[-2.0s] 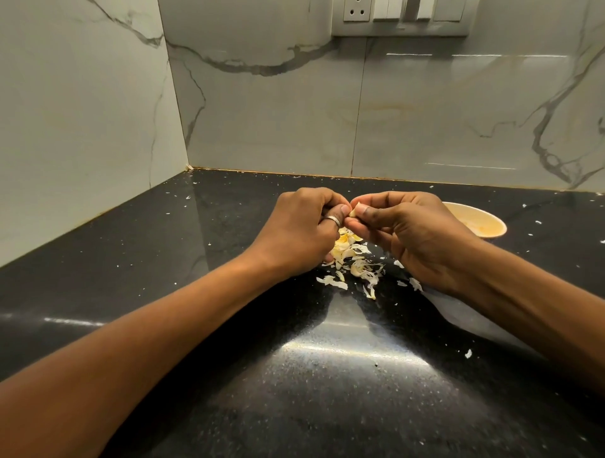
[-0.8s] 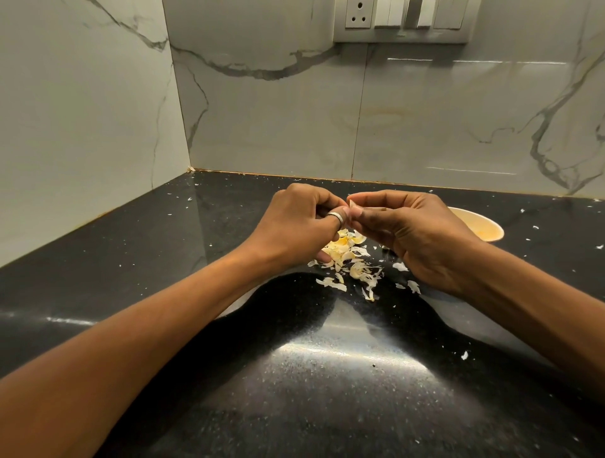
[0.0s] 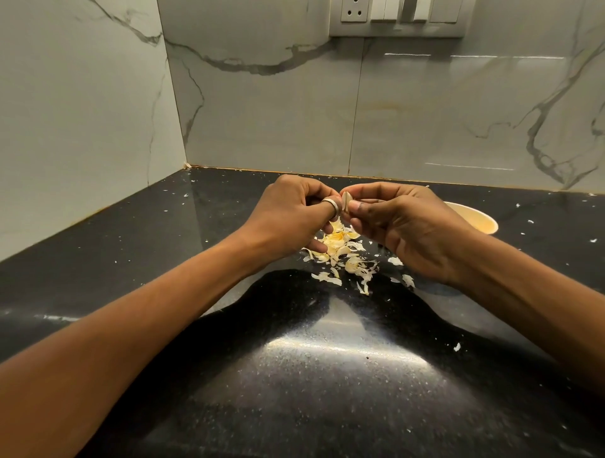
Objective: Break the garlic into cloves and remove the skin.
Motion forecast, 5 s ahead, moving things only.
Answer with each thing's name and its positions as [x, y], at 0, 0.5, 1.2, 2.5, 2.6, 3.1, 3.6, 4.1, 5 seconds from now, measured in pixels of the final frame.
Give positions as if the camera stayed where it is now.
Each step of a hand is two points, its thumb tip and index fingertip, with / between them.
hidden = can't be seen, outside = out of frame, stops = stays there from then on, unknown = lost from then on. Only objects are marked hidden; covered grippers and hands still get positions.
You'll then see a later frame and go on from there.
left hand: [339, 201]/[341, 209] [339, 204]/[340, 210] [332, 199]/[331, 211] [343, 208]/[340, 211] [343, 208]/[338, 212] [335, 203]/[330, 213] [341, 202]/[340, 196] [344, 205]/[345, 204] [335, 217]/[343, 208]
right hand: [353, 213]/[342, 198] [348, 202]/[341, 199] [356, 215]/[346, 203] [350, 225]/[346, 211] [350, 225]/[346, 211] [354, 213]/[349, 198] [356, 213]/[349, 199] [354, 215]/[350, 206] [351, 210]/[349, 214]

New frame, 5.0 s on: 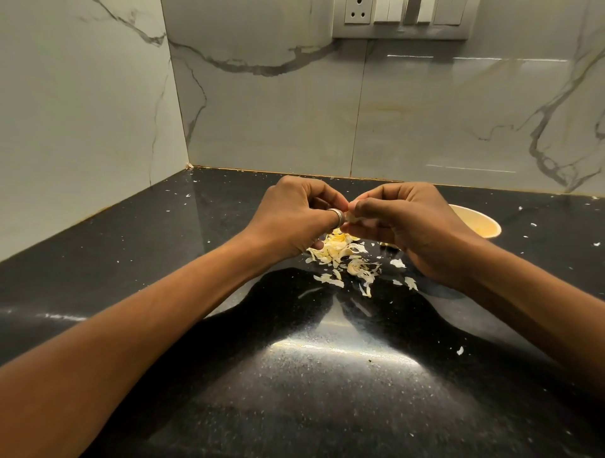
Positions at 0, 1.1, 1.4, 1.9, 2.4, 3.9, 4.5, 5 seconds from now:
small garlic clove: [349, 212] [349, 207] [349, 208] [349, 209] [345, 213] [350, 211] [353, 213] [362, 205]
left hand: [338, 218]/[345, 210] [349, 204]/[346, 210] [346, 205]/[346, 209] [343, 206]/[343, 212] [343, 207]/[344, 213] [339, 202]/[344, 211] [330, 189]/[332, 205] [327, 194]/[321, 217]
right hand: [354, 212]/[352, 215] [355, 205]/[350, 206] [356, 211]/[349, 206] [354, 215]/[347, 210] [353, 217]/[347, 216] [355, 218]/[344, 206] [359, 215]/[349, 205] [367, 207]/[357, 197]

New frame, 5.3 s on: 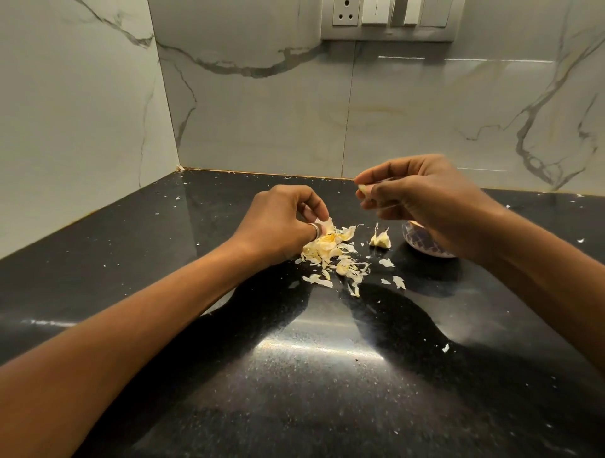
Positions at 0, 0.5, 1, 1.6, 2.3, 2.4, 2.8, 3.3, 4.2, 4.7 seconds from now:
small garlic clove: [365, 190] [424, 197] hidden hidden hidden hidden hidden hidden hidden hidden
small garlic clove: [379, 240] [379, 240] [379, 240] [362, 224] [340, 204] [340, 204] [342, 208] hidden hidden hidden
left hand: [327, 230]/[327, 222] [331, 223]/[311, 224] [303, 217]/[323, 224] [300, 218]/[321, 225] [340, 210]/[336, 205] [339, 209]/[338, 204] [337, 209]/[338, 207] [334, 213]/[335, 220] [337, 210]/[331, 214] [343, 214]/[336, 219]
right hand: [370, 195]/[359, 188] [427, 190]/[417, 196] [377, 216]/[360, 210] [370, 227]/[362, 229] [343, 211]/[340, 204] [344, 213]/[338, 202] [341, 213]/[343, 208] [336, 226]/[339, 221] [344, 228]/[339, 225] [344, 227]/[340, 225]

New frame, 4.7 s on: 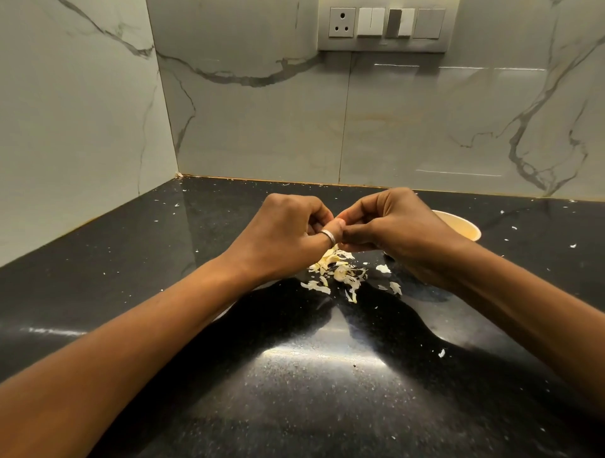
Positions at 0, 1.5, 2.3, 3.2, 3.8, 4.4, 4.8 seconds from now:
left hand: [340, 221]/[333, 226] [335, 215]/[335, 217] [334, 229]/[325, 237] [328, 221]/[324, 225] [328, 223]/[328, 225] [335, 219]/[338, 216] [337, 218]/[342, 214]
right hand: [341, 234]/[337, 232] [344, 228]/[339, 220] [336, 227]/[332, 212] [336, 224]/[333, 222] [341, 227]/[337, 222] [343, 221]/[339, 213] [346, 221]/[339, 215]

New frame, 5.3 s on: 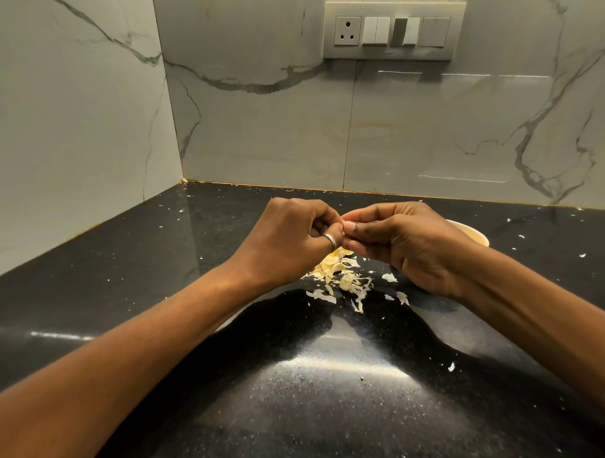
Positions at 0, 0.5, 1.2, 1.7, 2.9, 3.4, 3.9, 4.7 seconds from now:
small garlic clove: [344, 227] [346, 224] [340, 232] [347, 230] hidden hidden [336, 221] [349, 204]
left hand: [343, 224]/[342, 224] [347, 225]/[344, 225] [328, 221]/[323, 223] [324, 216]/[311, 222] [340, 226]/[335, 226] [335, 227]/[333, 233] [330, 214]/[337, 226] [321, 224]/[325, 222]
right hand: [349, 233]/[339, 227] [351, 231]/[342, 225] [346, 240]/[340, 236] [352, 235]/[345, 231] [341, 231]/[335, 224] [339, 229]/[330, 223] [345, 221]/[341, 215] [360, 206]/[355, 198]

